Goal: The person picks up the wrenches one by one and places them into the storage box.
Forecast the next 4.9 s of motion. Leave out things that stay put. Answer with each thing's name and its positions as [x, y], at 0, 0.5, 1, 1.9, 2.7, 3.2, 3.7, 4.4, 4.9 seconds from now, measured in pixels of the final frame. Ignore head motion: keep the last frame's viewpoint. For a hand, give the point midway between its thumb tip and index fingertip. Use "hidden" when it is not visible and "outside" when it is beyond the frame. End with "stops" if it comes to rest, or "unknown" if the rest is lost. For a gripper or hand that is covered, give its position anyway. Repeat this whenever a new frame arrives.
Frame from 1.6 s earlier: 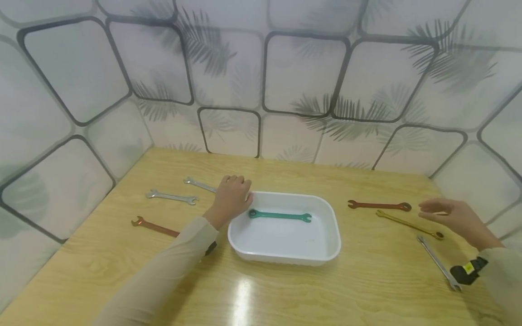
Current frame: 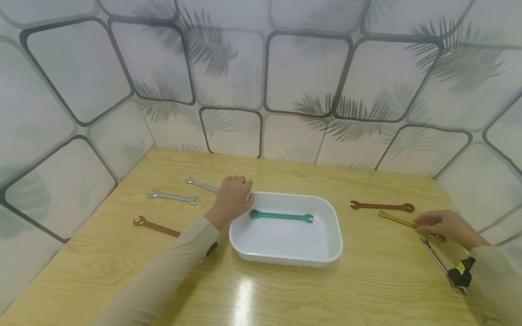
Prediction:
gold combination wrench: [413, 225] [413, 225] [413, 225] [413, 225] [413, 226] [413, 226] [413, 223] [412, 221] [417, 213]
right hand: [414, 226] [414, 229] [413, 228] [414, 230] [415, 230] [416, 230] [418, 227] [417, 224] [425, 217]

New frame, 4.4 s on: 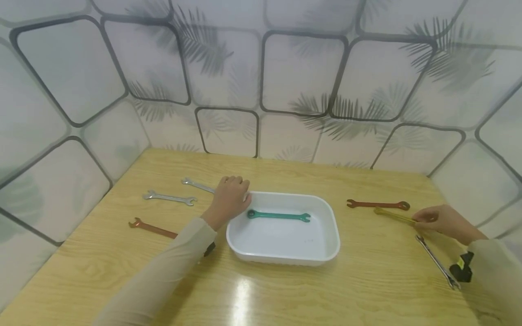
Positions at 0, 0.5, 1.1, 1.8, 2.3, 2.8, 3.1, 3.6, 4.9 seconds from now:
gold combination wrench: [407, 219] [412, 211] [413, 194] [397, 180] [375, 174] [349, 176] [331, 179] [309, 182] [284, 208]
right hand: [412, 222] [420, 215] [420, 200] [403, 183] [384, 179] [360, 180] [342, 183] [321, 186] [293, 210]

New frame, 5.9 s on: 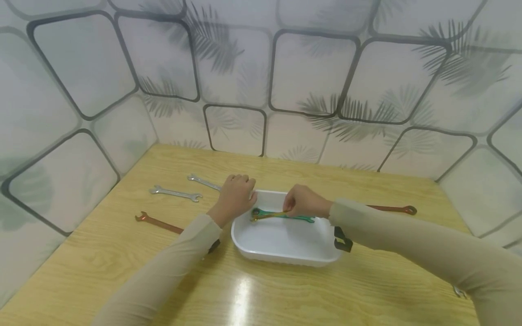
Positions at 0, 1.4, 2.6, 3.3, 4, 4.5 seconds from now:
right hand: [287, 214] [289, 219] [289, 223] [289, 220] [297, 211] [317, 198]

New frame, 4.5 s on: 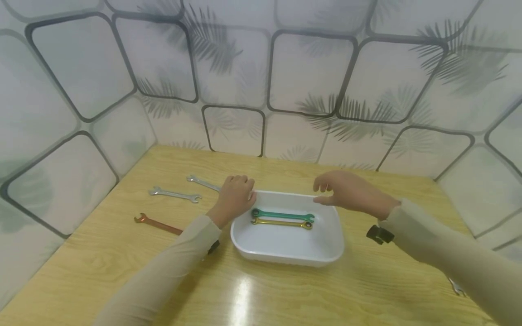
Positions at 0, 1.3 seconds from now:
right hand: [316, 198] [409, 197]

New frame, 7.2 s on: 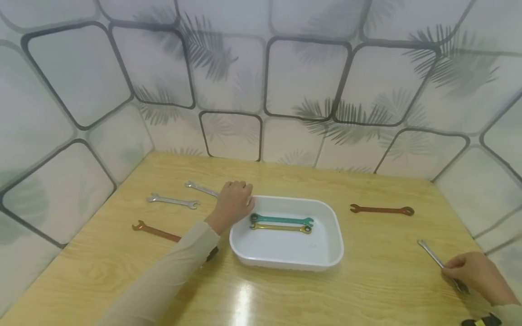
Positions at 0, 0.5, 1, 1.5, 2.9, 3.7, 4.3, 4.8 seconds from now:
silver open-end wrench: [441, 265] [437, 260] [441, 245] [445, 230] [427, 238] [421, 250] stops

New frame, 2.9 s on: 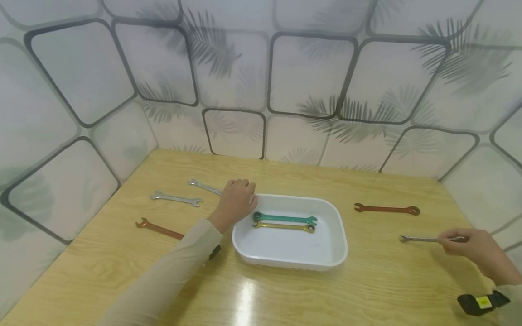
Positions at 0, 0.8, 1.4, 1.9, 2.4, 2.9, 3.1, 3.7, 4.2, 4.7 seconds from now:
silver open-end wrench: [434, 239] [427, 250] [427, 250] [427, 246] [427, 242] [423, 211] [413, 196] [362, 185] [318, 197] [293, 209]
right hand: [436, 241] [431, 254] [431, 255] [430, 250] [427, 246] [422, 216] [414, 203] [367, 191] [325, 202] [300, 212]

